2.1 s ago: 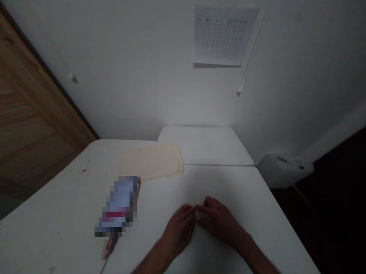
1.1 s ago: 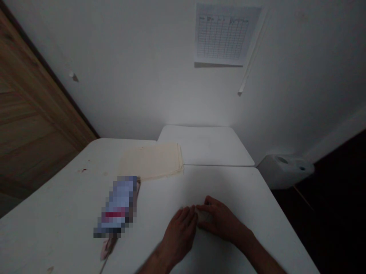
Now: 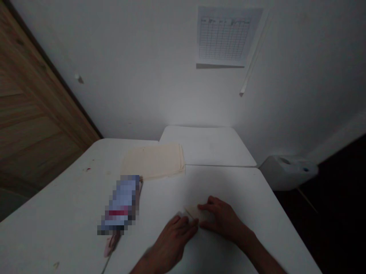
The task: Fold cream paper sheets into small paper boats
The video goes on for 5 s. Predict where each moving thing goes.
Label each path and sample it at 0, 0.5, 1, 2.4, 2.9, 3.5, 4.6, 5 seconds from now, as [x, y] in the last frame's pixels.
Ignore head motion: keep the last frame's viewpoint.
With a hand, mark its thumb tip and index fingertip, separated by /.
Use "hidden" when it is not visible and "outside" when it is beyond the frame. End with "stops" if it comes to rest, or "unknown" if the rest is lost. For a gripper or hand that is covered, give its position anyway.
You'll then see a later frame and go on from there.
folded cream paper: [197, 214] [197, 215] [200, 216] [203, 211] [201, 208] [192, 189] [192, 194] [192, 193]
left hand: [183, 238]/[202, 227] [179, 232]/[194, 218] [180, 231]/[199, 217] [199, 221]/[199, 205] [195, 214]/[197, 201] [190, 188]/[187, 182] [190, 192]/[189, 186] [193, 195]/[193, 185]
right hand: [202, 227]/[198, 208] [203, 228]/[199, 208] [202, 226]/[198, 208] [216, 213]/[214, 204] [208, 203]/[208, 205] [199, 199]/[195, 199] [196, 204]/[194, 194] [197, 202]/[195, 194]

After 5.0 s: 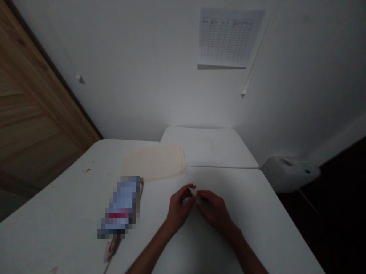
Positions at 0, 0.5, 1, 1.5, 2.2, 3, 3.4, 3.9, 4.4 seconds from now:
folded cream paper: [194, 195] [195, 196] [196, 198] [197, 200] [199, 203] [203, 205] [203, 208] stops
left hand: [195, 197]/[195, 187] [195, 198]/[194, 185] [197, 199]/[196, 187] [196, 199]/[196, 186] [191, 201]/[198, 194] [194, 204]/[203, 204] [196, 205]/[202, 199] [201, 201]/[202, 202] [201, 202]/[203, 204]
right hand: [200, 205]/[197, 196] [200, 205]/[198, 193] [200, 208]/[197, 194] [201, 204]/[198, 195] [207, 199]/[202, 194] [207, 193]/[207, 190] [207, 195]/[209, 194] [204, 198]/[208, 200] [202, 200]/[206, 201]

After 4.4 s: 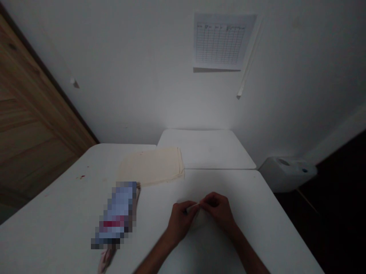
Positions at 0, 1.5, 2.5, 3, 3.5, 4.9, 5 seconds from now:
left hand: [199, 205]/[202, 208] [193, 205]/[193, 197] [190, 213]/[202, 206] [191, 213]/[198, 208] [188, 219]/[198, 208] [190, 216]/[197, 208] [192, 216]/[200, 209]
right hand: [200, 204]/[204, 204] [207, 196]/[212, 201] [205, 204]/[202, 201] [207, 215]/[203, 201] [206, 213]/[198, 201] [204, 215]/[198, 199] [204, 215]/[198, 200]

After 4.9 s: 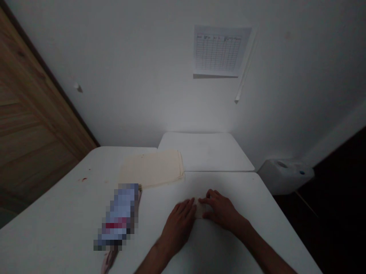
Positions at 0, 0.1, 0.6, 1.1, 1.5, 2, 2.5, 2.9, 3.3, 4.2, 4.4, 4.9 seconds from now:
folded cream paper: [199, 210] [200, 210] [198, 210] [198, 209] [197, 202] [191, 199] [193, 197] [193, 196] [190, 197] [193, 198] stops
left hand: [190, 218]/[197, 210] [193, 217]/[201, 211] [188, 228]/[197, 216] [190, 217]/[195, 212] [194, 206]/[196, 196] [188, 202]/[191, 199] [189, 204]/[193, 203] [189, 203]/[192, 201] [185, 202]/[185, 193] [182, 203]/[186, 190] [183, 202]/[187, 192] [187, 200]/[189, 193]
right hand: [204, 217]/[198, 201] [204, 217]/[198, 202] [205, 217]/[199, 200] [205, 217]/[202, 198] [203, 208]/[201, 197] [194, 201]/[192, 200] [198, 201]/[195, 203] [200, 201]/[196, 201] [201, 201]/[198, 201] [207, 194]/[203, 192] stops

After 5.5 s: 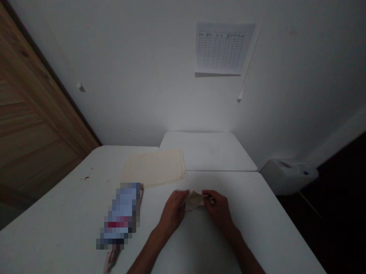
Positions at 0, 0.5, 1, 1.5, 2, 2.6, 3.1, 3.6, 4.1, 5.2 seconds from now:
folded cream paper: [195, 201] [196, 201] [196, 203] [198, 203] [197, 203] [198, 206] [198, 202] [198, 199] [199, 201] [200, 211]
left hand: [183, 203]/[191, 193] [187, 202]/[189, 192] [187, 204]/[193, 195] [189, 206]/[195, 196] [188, 208]/[196, 205] [190, 214]/[194, 210] [189, 207]/[196, 197] [195, 200]/[197, 197] [197, 202]/[199, 202] [196, 203]/[196, 211]
right hand: [206, 197]/[203, 192] [206, 200]/[203, 191] [205, 200]/[200, 196] [209, 201]/[202, 197] [206, 205]/[200, 204] [209, 213]/[202, 207] [204, 201]/[204, 196] [201, 199]/[203, 196] [202, 200]/[200, 197] [203, 200]/[203, 204]

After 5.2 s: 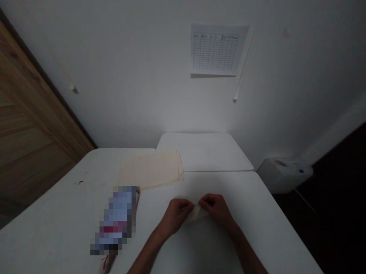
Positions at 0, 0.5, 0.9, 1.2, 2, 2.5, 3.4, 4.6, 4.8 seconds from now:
folded cream paper: [197, 213] [194, 207] [194, 207] [194, 207] [200, 205] [203, 206] [201, 206] [196, 204] [197, 204]
left hand: [193, 205]/[193, 213] [187, 202]/[187, 204] [187, 208]/[193, 207] [186, 211]/[193, 209] [192, 207]/[193, 210] [200, 211]/[202, 207] [194, 214]/[200, 210] [191, 210]/[195, 207] [192, 207]/[194, 204]
right hand: [200, 202]/[200, 206] [202, 199]/[201, 202] [201, 203]/[196, 204] [202, 205]/[195, 204] [214, 208]/[206, 202] [214, 208]/[204, 201] [208, 213]/[204, 205] [203, 207]/[198, 205] [203, 207]/[198, 206]

